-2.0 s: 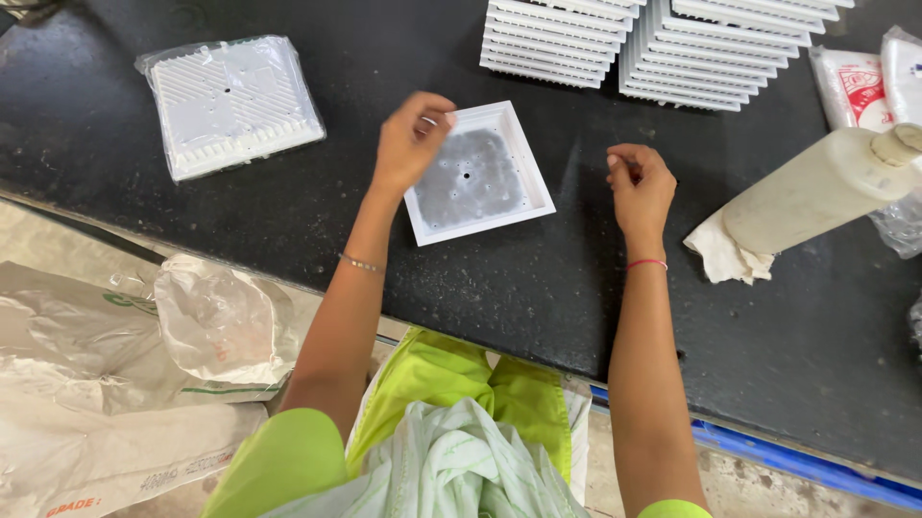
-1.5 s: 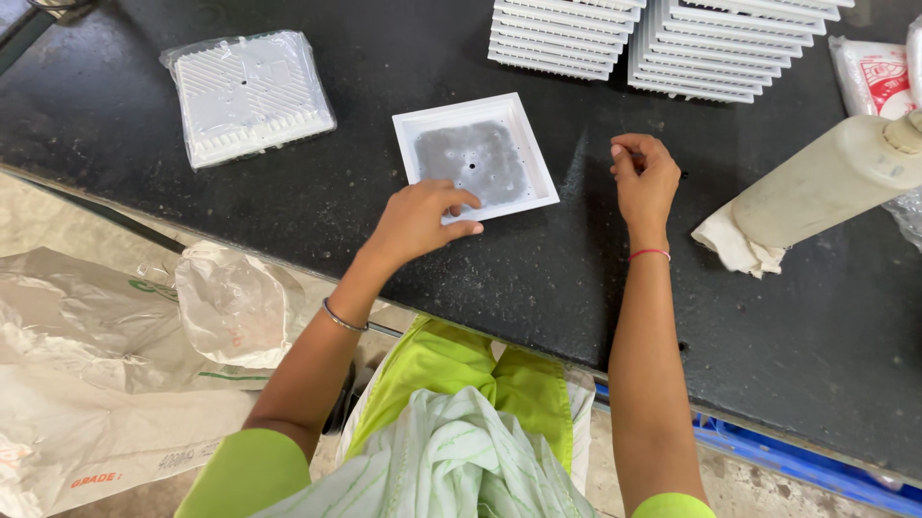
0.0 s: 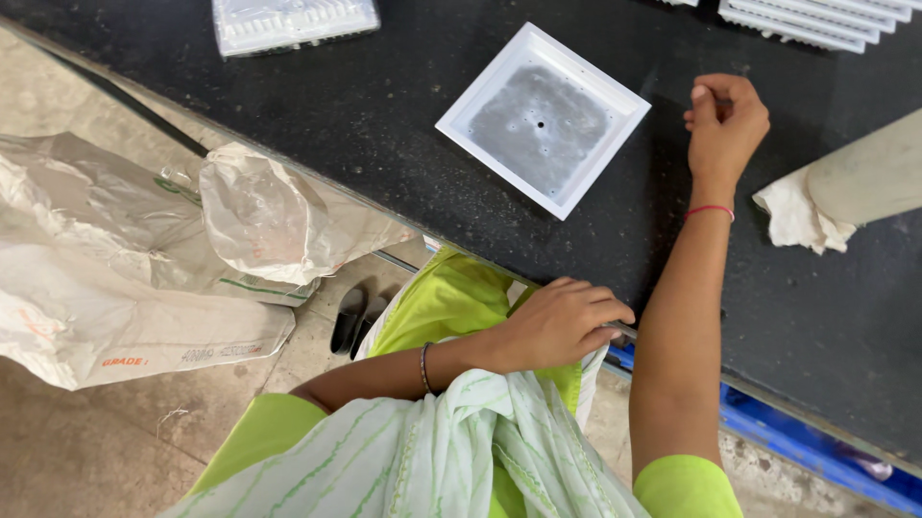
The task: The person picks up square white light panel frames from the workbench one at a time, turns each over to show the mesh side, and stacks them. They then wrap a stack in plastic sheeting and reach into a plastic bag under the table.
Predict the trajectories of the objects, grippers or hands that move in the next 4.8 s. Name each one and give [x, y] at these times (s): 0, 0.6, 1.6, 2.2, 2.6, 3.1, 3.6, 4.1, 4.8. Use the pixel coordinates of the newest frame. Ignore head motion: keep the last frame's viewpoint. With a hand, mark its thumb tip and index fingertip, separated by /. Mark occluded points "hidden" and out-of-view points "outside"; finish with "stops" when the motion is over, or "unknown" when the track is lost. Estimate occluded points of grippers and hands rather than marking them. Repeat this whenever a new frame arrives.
white square panel frame with grey inside: [542, 122] [542, 122] [535, 122] [447, 7] outside outside outside outside outside
left hand: [613, 337]/[628, 322] [532, 202]/[545, 191] [548, 216]/[532, 191] [501, 70]/[488, 59] outside outside outside outside outside
right hand: [700, 86]/[701, 83] [706, 91]/[706, 90] [693, 93]/[693, 90] [648, 81]/[648, 75] outside outside outside outside outside

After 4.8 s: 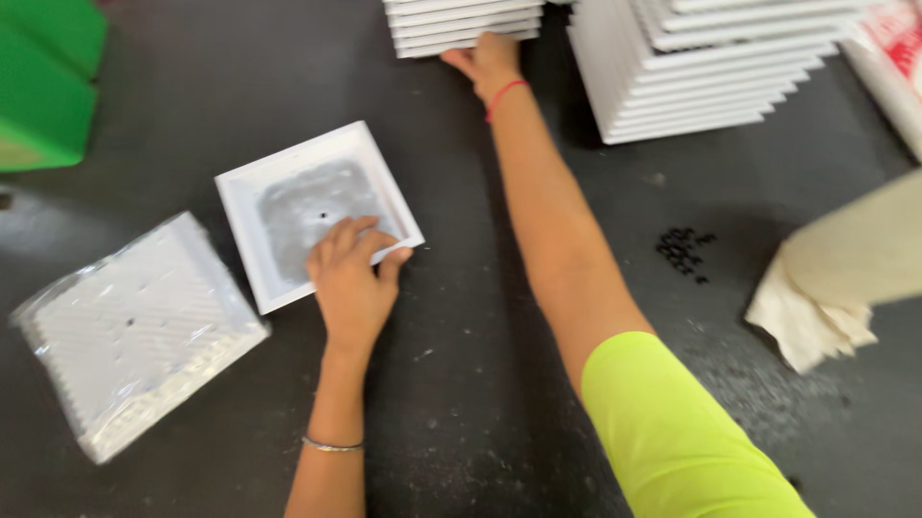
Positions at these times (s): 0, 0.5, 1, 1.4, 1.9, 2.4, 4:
white square panel frame with grey inside: [320, 214] [309, 203] [300, 219] [282, 256] [308, 280] [395, 263] [573, 192]
tall stack of white panel frames: [464, 23] outside outside stops
white square ribbed panel frame: [137, 329] [137, 329] [137, 329] [137, 329] [137, 329] [137, 329] [182, 304]
clear plastic wrapper: [138, 335] [138, 335] [138, 335] [138, 335] [138, 335] [138, 335] [190, 311]
left hand: [405, 251]/[389, 246] [390, 241]/[375, 238] [380, 263]/[366, 258] [372, 303]/[352, 299] [402, 334]/[381, 326] [473, 322]/[460, 311] [108, 503]/outside
right hand: [465, 18]/[451, 5] outside [436, 8]/[431, 10] [420, 211]/[419, 207] [638, 325]/[629, 315] [732, 346]/[725, 341] [678, 360]/[673, 356]

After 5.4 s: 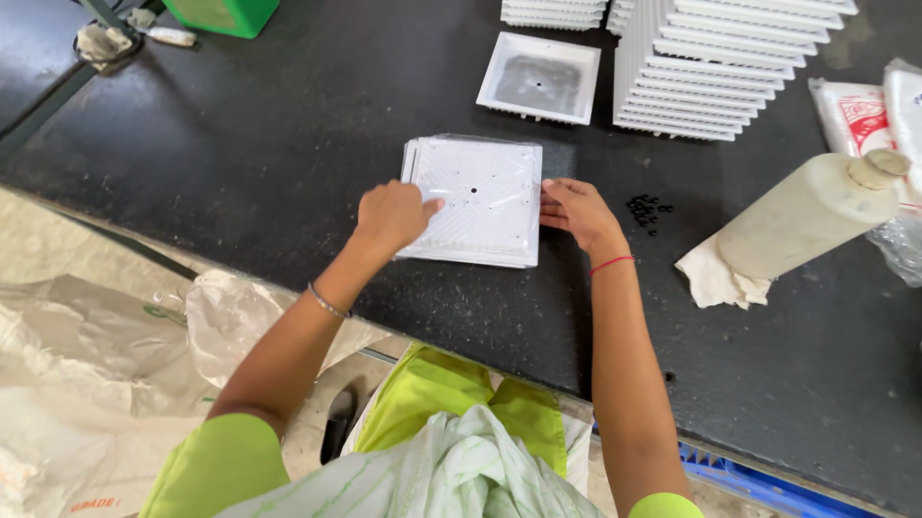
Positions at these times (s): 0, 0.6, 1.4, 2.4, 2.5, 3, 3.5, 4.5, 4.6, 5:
white square ribbed panel frame: [474, 193] [472, 191] [480, 149] [443, 221] [446, 223] [449, 226] [455, 240] [472, 251] [471, 248] [487, 251]
white square panel frame with grey inside: [467, 206] [511, 220] [511, 220] [511, 220] [511, 220] [511, 220] hidden hidden hidden hidden
clear plastic wrapper: [477, 199] [484, 190] [498, 182] [467, 246] [465, 248] [462, 245] [479, 252] [495, 255] [500, 254] [525, 255]
left hand: [441, 203]/[409, 212] [425, 226]/[409, 230] [422, 210]/[428, 133] [447, 288]/[474, 246] [452, 293]/[478, 253] [463, 303]/[487, 265] [476, 322]/[497, 288] [439, 216]/[441, 197] [404, 195]/[406, 185] [402, 227]/[400, 225]
right hand: [547, 181]/[538, 188] [531, 168]/[512, 147] [458, 192]/[469, 166] [516, 316]/[524, 317] [528, 301]/[543, 299] [522, 260]/[546, 211] [579, 252]/[586, 250] [529, 304]/[530, 286] [528, 298]/[529, 283] [537, 287]/[540, 268]

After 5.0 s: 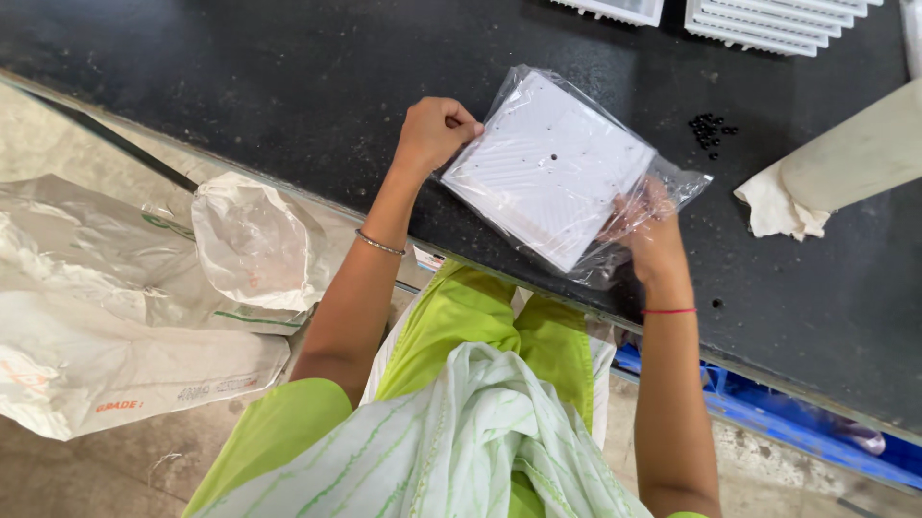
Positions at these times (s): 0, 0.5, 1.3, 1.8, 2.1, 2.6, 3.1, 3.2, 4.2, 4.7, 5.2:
white square ribbed panel frame: [552, 163] [585, 141] [601, 83] [576, 85] [544, 92] [537, 87] [552, 82] [555, 81] [555, 81] [565, 77] [564, 74]
white square panel frame with grey inside: hidden [574, 161] [593, 101] [566, 102] [530, 105] [527, 99] [548, 100] stops
clear plastic wrapper: [566, 176] [411, 108] [75, 234] hidden hidden hidden hidden hidden hidden hidden hidden
small black rubber grommet: hidden hidden hidden hidden hidden hidden hidden hidden hidden [652, 34] [548, 39]
left hand: [475, 127]/[472, 125] [278, 46]/[268, 43] [149, 265]/[103, 247] [296, 239]/[262, 223] [296, 234]/[276, 219] [307, 226]/[304, 219] [310, 221]/[325, 222] [339, 198]/[358, 195] outside [503, 5]/outside [501, 5]/outside
right hand: [619, 200]/[621, 180] [656, 168]/[647, 148] [667, 120]/[663, 107] [636, 117]/[629, 105] [602, 111]/[600, 103] [595, 105]/[592, 101] [624, 88]/[616, 85] [641, 88]/[635, 85] [688, 98]/[697, 90] [654, 46]/[657, 39] [554, 39]/[556, 33]

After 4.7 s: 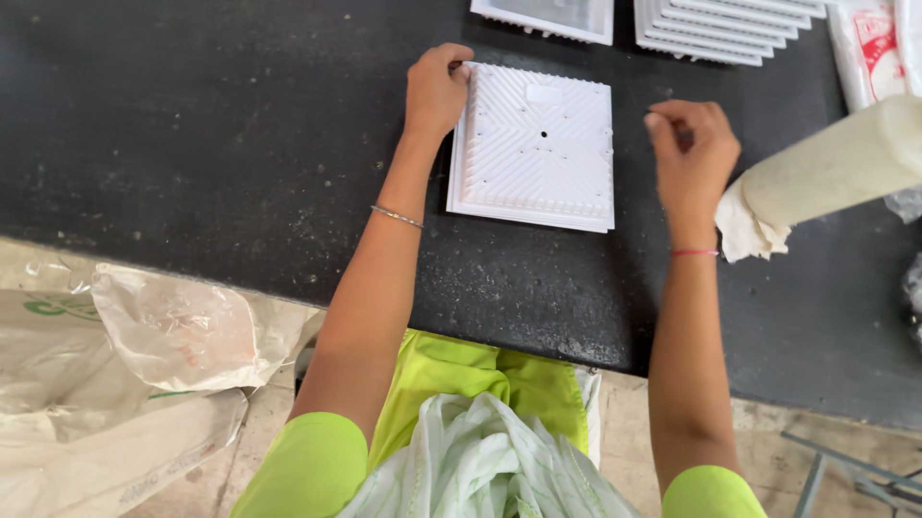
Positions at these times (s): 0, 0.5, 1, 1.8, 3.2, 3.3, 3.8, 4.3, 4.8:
white square ribbed panel frame: [542, 137] [540, 133] [538, 133] [540, 130] [591, 123] [608, 104] [621, 85] [602, 80] [569, 106]
small black rubber grommet: [650, 111] [538, 126] [536, 126] [542, 125] [600, 116] [619, 97] [631, 80] [616, 86] [577, 105]
left hand: [466, 64]/[468, 48] [463, 63]/[465, 48] [463, 63]/[466, 50] [463, 63]/[461, 46] [540, 92]/[517, 62] [553, 76]/[531, 33] [558, 48]/outside outside outside/[520, 25]
right hand: [652, 123]/[655, 116] [545, 126]/[547, 121] [546, 131]/[543, 122] [574, 146]/[544, 128] [672, 148]/[657, 149] [681, 143]/[670, 134] [683, 128]/[678, 117] [679, 147]/[695, 132] [650, 163]/[645, 152]

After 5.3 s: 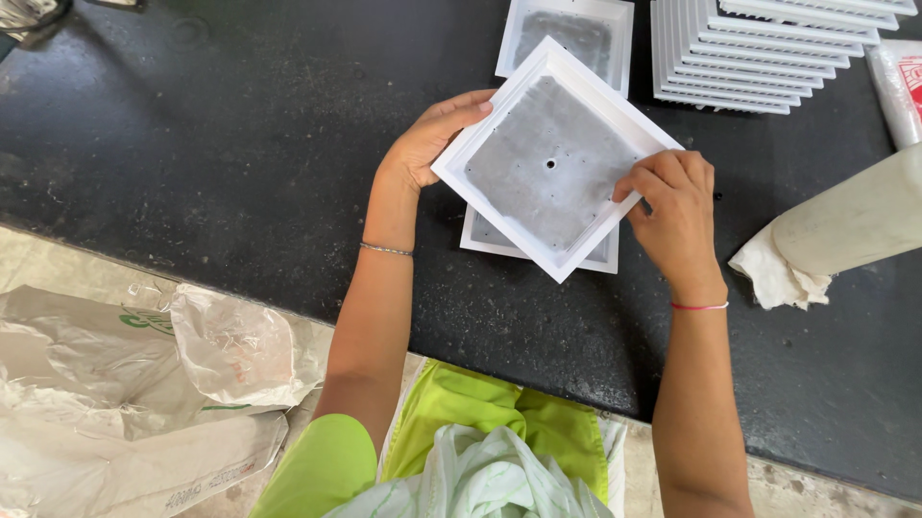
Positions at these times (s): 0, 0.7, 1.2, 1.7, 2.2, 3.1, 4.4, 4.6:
white square ribbed panel frame: [553, 161] [532, 90] [511, 73] [511, 61] [506, 57] [492, 79] [534, 22] [531, 27]
small black rubber grommet: [550, 164] [531, 91] [510, 73] [509, 61] [504, 57] [491, 80] [531, 24] [528, 27]
left hand: [488, 108]/[504, 95] [453, 74]/[461, 46] [428, 70]/[431, 33] [412, 63]/[420, 22] [402, 64]/[412, 18] [431, 68]/[419, 52] [351, 34]/[346, 12] [352, 37]/[346, 12]
right hand: [630, 201]/[623, 196] [638, 182]/[657, 136] [626, 183]/[634, 152] [623, 180]/[625, 153] [626, 177]/[627, 152] [499, 168]/[493, 140] [544, 69]/[533, 59] [538, 69]/[528, 59]

